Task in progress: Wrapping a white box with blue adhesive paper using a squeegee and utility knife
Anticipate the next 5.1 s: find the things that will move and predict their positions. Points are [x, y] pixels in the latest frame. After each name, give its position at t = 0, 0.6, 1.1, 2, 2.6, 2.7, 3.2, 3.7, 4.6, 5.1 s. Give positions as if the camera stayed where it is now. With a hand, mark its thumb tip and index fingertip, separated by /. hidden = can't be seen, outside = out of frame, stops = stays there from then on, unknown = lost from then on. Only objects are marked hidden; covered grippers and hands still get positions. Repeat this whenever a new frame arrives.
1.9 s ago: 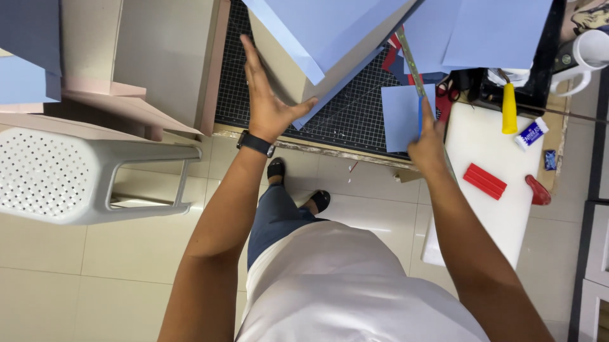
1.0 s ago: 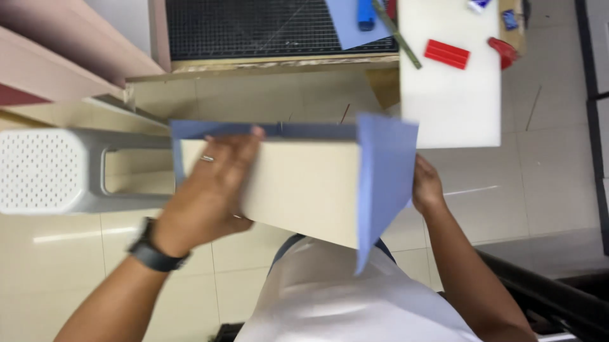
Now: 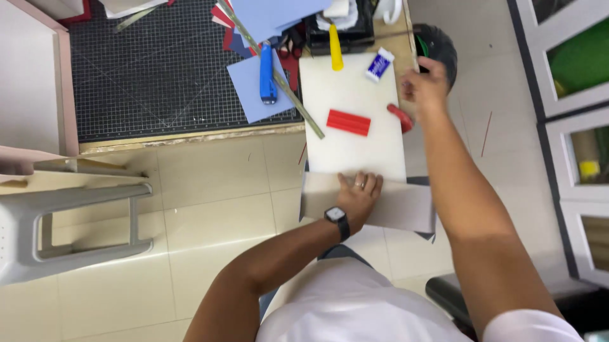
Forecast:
white box with blue paper: [369, 202] [371, 189] [370, 185] [368, 191] [373, 197] [374, 194] [372, 198] [368, 196] [370, 196] [362, 204]
thin dark glue brush: [392, 35] outside outside [402, 90] [326, 198] [324, 198] [325, 208] [324, 199] [323, 229] hidden
left hand: [370, 197]/[380, 175] [364, 202]/[378, 164] [367, 199]/[377, 162] [311, 196]/[308, 191] [308, 199]/[310, 194] stops
right hand: [410, 68]/[422, 60] outside outside [403, 80]/[401, 88] [319, 195]/[320, 197] [314, 199]/[315, 199] [311, 201]/[315, 204] [311, 194]/[313, 199] [309, 230]/[312, 231] [296, 220]/[303, 217]

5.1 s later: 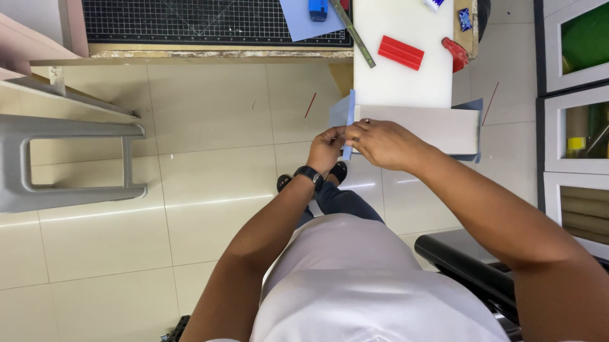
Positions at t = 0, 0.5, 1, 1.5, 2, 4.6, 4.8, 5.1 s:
white box with blue paper: [415, 132] [414, 130] [414, 132] [416, 128] [418, 127] [433, 109] [440, 106] [429, 121]
thin dark glue brush: hidden hidden hidden [382, 156] [395, 133] hidden outside [583, 49]
left hand: [343, 135]/[349, 128] [345, 137]/[349, 128] [346, 136]/[350, 131] [346, 135]/[351, 128] [347, 134]/[350, 126] [380, 132]/[358, 112] [392, 133]/[381, 107] [430, 156]/[443, 123]
right hand: [350, 143]/[353, 143] [327, 152]/[326, 149] [347, 135]/[351, 133] [372, 151]/[372, 154] [383, 131]/[382, 141] unknown

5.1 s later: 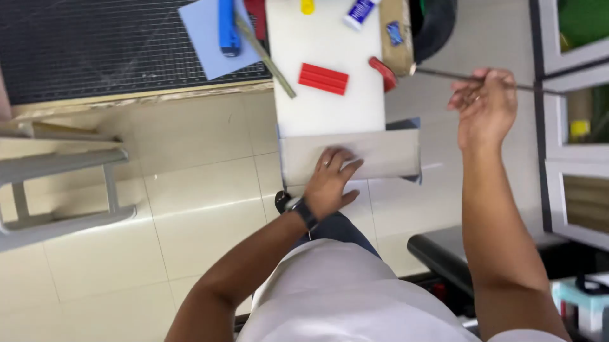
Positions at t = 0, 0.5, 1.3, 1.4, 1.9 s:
thin dark glue brush: [487, 82] [476, 159] [456, 151] [460, 152] [458, 186]
left hand: [356, 192]/[362, 160] [399, 182]/[421, 156] [397, 179]/[422, 157] [397, 179]/[423, 157] [397, 178]/[409, 149]
right hand: [492, 70]/[479, 74] [470, 150]/[459, 153] [450, 143]/[440, 148] [452, 142]/[441, 147] [448, 174]/[441, 180]

